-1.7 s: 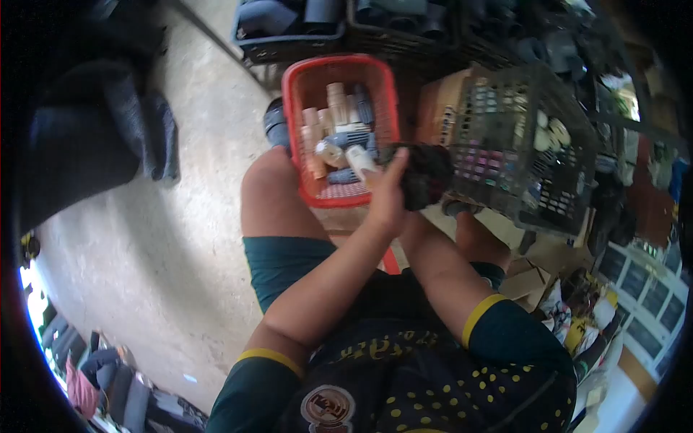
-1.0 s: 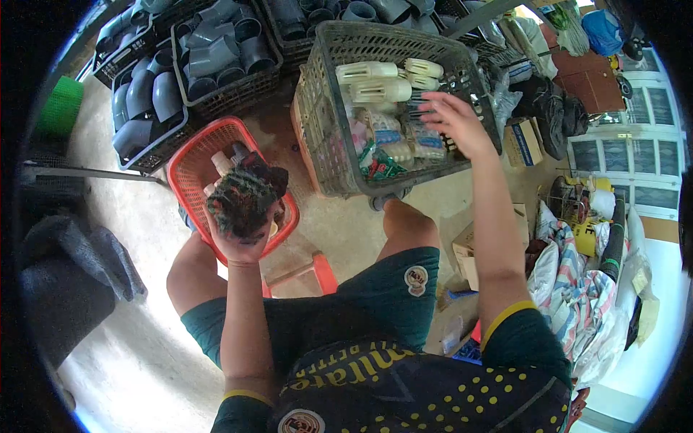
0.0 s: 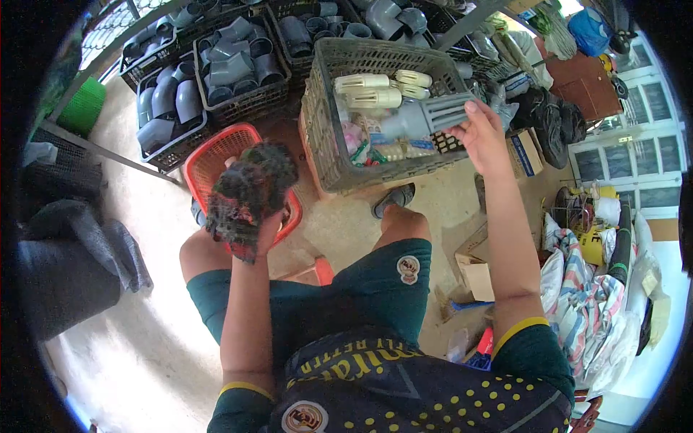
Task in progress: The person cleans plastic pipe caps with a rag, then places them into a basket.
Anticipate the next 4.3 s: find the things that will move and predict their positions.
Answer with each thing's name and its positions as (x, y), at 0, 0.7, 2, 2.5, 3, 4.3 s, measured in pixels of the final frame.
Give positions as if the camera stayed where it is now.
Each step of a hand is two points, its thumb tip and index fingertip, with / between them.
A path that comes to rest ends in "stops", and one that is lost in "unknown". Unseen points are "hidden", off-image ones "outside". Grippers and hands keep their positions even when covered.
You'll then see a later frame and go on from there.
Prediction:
dark multicolored rag: (250, 195) (401, 334) (375, 291) (333, 310) (303, 331) (331, 341)
gray slotted pipe cap: (424, 117) (449, 306) (415, 287) (277, 270) (319, 299) (354, 287)
left hand: (263, 184)/(259, 158) (420, 334)/(426, 281) (396, 299)/(379, 249) (305, 299)/(325, 257) (288, 327)/(304, 267) (355, 358)/(380, 314)
right hand: (469, 103)/(453, 102) (476, 305)/(459, 261) (379, 300)/(407, 279) (377, 291)/(383, 265) (367, 341)/(341, 326) (357, 326)/(334, 277)

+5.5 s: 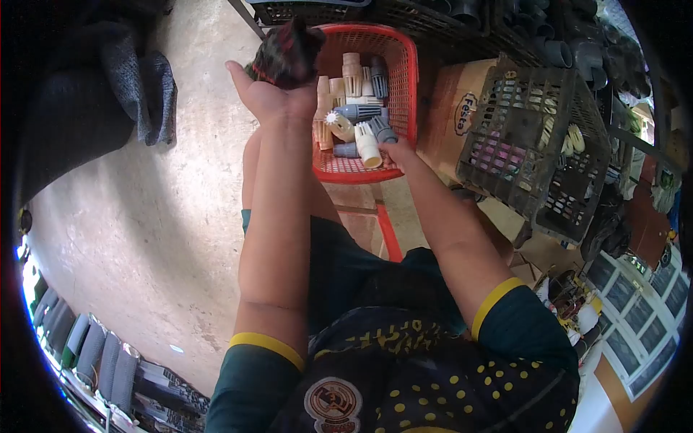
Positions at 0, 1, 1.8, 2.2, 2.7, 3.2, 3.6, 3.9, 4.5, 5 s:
dark multicolored rag: (287, 54) (378, 65) (536, 273) (509, 390) (514, 382) (481, 376) (484, 389) (474, 388) (529, 378) (523, 364)
gray slotted pipe cap: hidden (559, 160) (582, 272) (555, 357) (535, 348) (525, 347) (512, 353) (510, 364) (534, 360) (512, 325)
left hand: (223, 66)/(275, 30) (380, 72)/(408, 54) (545, 292)/(559, 247) (509, 406)/(534, 367) (508, 395)/(545, 359) (481, 388)/(515, 346) (482, 395)/(523, 360) (479, 399)/(507, 356) (523, 400)/(555, 359) (527, 380)/(548, 336)
right hand: (377, 145)/(384, 147) (563, 168)/(568, 159) (615, 308)/(615, 280) (562, 416)/(572, 401) (532, 409)/(548, 394) (534, 417)/(547, 406) (512, 422)/(524, 412) (529, 432)/(533, 426) (530, 357)/(544, 322) (484, 347)/(510, 331)

